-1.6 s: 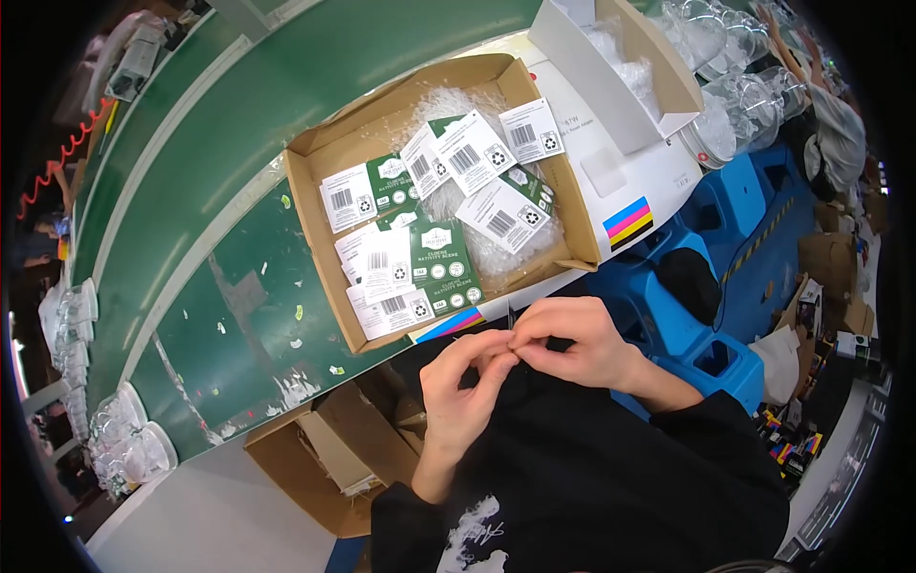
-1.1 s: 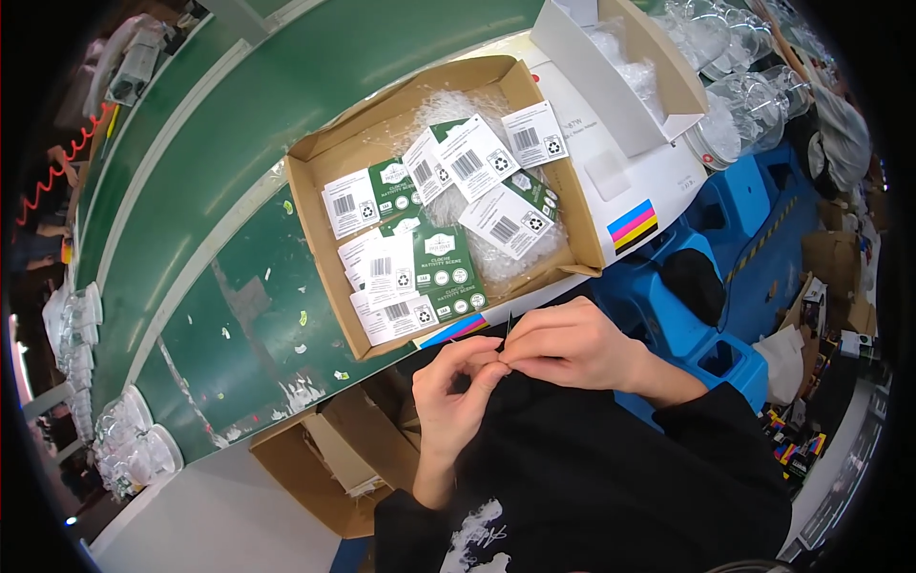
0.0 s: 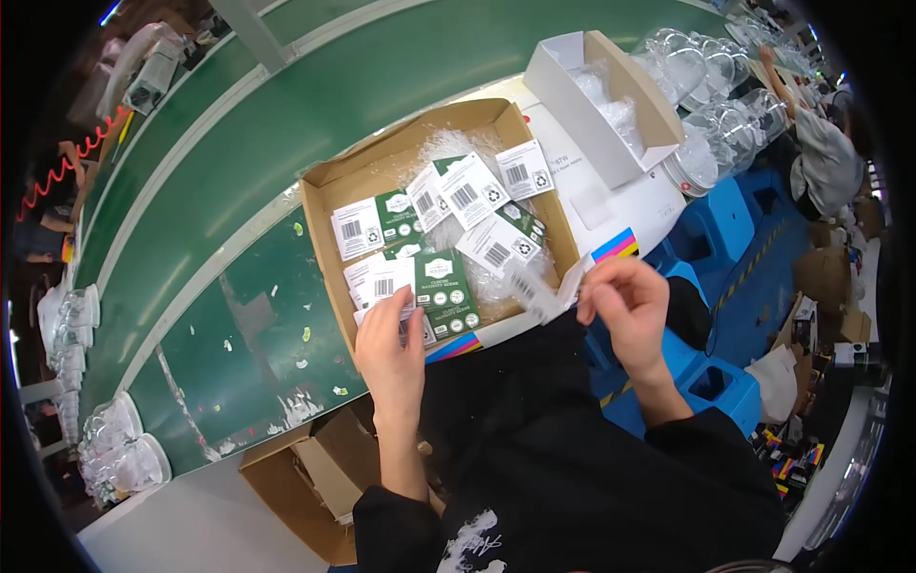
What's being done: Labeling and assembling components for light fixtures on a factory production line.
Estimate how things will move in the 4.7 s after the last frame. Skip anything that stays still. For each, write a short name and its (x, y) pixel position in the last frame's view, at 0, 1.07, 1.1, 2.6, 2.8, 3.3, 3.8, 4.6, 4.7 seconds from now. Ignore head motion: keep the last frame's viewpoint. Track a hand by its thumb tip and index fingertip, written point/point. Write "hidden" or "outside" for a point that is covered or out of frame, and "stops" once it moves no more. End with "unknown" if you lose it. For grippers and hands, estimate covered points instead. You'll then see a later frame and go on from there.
green and white barcode hang tag: (535, 292) (523, 263) stops
green and white barcode hang tag: (418, 284) (431, 280) (432, 280) (442, 347) (463, 344) (484, 355) (488, 359) (507, 386) (506, 386)
left hand: (425, 316)/(404, 289) (408, 307)/(412, 293) (407, 306)/(410, 292) (409, 361)/(420, 334) (430, 353)/(456, 335) (470, 356)/(477, 350) (480, 355)/(489, 353) (492, 365)/(493, 363) (490, 365)/(491, 363)
right hand: (596, 285)/(590, 281) (509, 163)/(500, 142) (508, 159)/(500, 139) (554, 261)/(558, 251) (535, 301)/(539, 288) (549, 310)/(550, 299) (547, 342)/(544, 327) (510, 375)/(503, 358) (508, 372)/(504, 359)

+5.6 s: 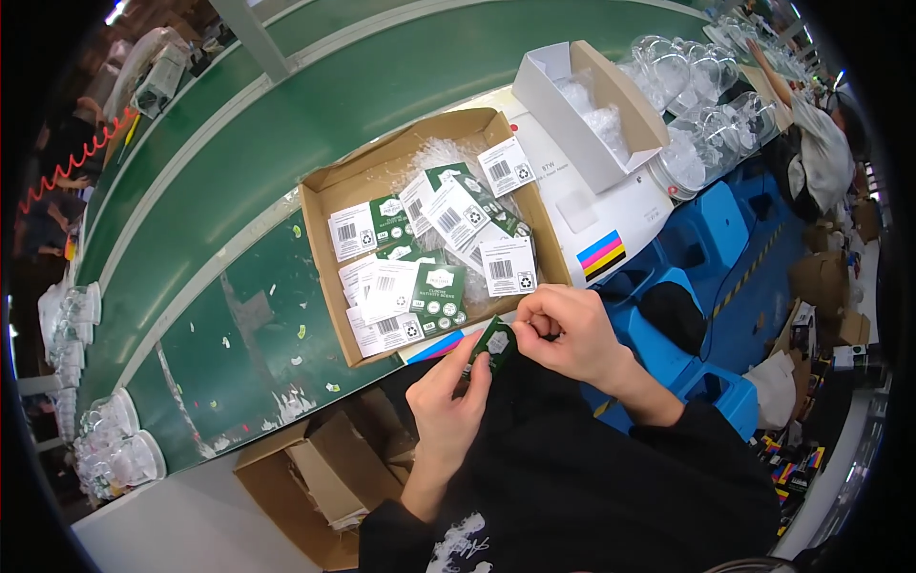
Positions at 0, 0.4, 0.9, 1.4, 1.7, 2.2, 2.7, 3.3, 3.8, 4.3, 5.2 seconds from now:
green and white barcode hang tag: (492, 347) (491, 340) (486, 329) hidden hidden hidden hidden hidden hidden hidden hidden
left hand: (484, 355)/(476, 329) (484, 355)/(478, 331) (478, 352)/(475, 328) (443, 350)/(442, 346) (428, 331)/(431, 329) unknown
right hand: (521, 324)/(528, 319) (517, 324)/(525, 320) (506, 321)/(513, 316) (466, 344)/(467, 336) (462, 340)/(461, 327) (480, 297)/(466, 301) (466, 318)/(454, 312) (468, 312)/(457, 299) (485, 373)/(456, 344) (458, 327)/(479, 348) (470, 363)/(459, 350)

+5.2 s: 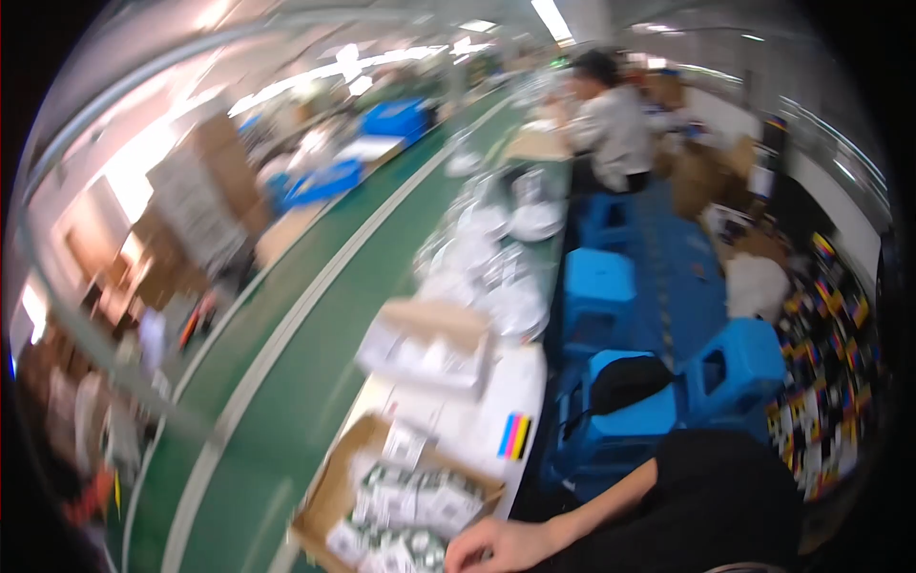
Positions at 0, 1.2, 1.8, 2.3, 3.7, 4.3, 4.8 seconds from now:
green and white barcode hang tag: hidden hidden hidden hidden (482, 555) (405, 448) (405, 448)
green and white barcode hang tag: (408, 550) (408, 550) (408, 550) (408, 550) (408, 550) (408, 550) (428, 557)
thin clear plastic tag fastener: hidden (471, 558) (473, 556) (474, 550) (479, 530) hidden hidden
right hand: outside (481, 552)/(475, 549) (484, 552)/(477, 548) (484, 548)/(477, 542) (480, 519)/(478, 517) (480, 493)/(470, 496) (475, 509)/(465, 512)

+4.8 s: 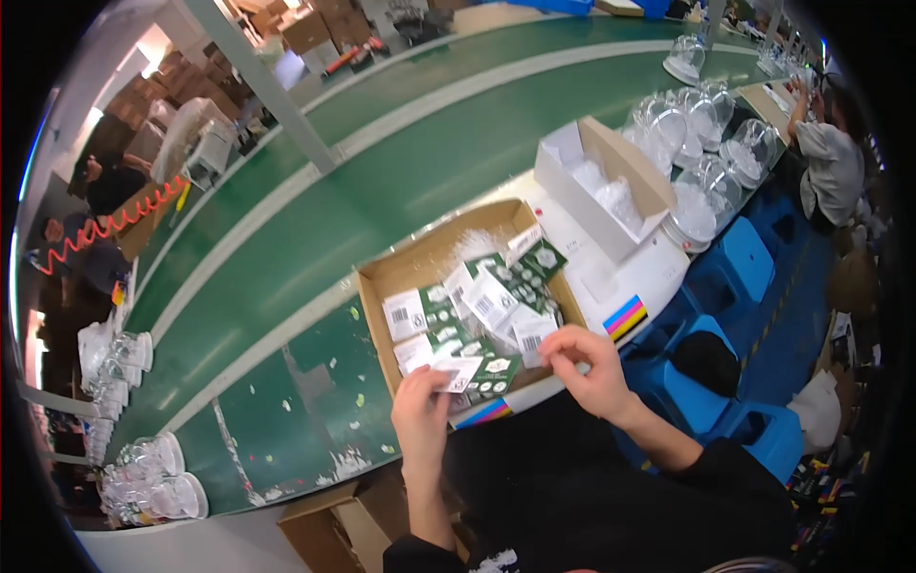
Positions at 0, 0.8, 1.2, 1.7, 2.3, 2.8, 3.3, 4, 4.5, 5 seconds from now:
green and white barcode hang tag: (475, 375) (436, 362) (437, 361) (437, 356) (436, 357) (436, 358) (433, 376) (484, 395) (489, 390) (496, 403)
thin clear plastic tag fastener: hidden hidden hidden hidden hidden hidden hidden (514, 388) (554, 386) (524, 397)
left hand: (444, 386)/(442, 377) (434, 387)/(406, 362) (434, 387)/(409, 363) (431, 382)/(410, 359) (429, 382)/(413, 361) (430, 382)/(414, 360) (439, 394)/(415, 369) (463, 408)/(454, 385) (470, 417)/(471, 381) (475, 412)/(469, 398)
right hand: (556, 356)/(548, 352) (496, 349)/(490, 335) (494, 349)/(493, 332) (505, 217)/(502, 210) (500, 232)/(504, 224) (480, 202)/(478, 196) (497, 328)/(494, 320) (522, 389)/(515, 385) (563, 356)/(561, 351) (537, 392)/(534, 385)

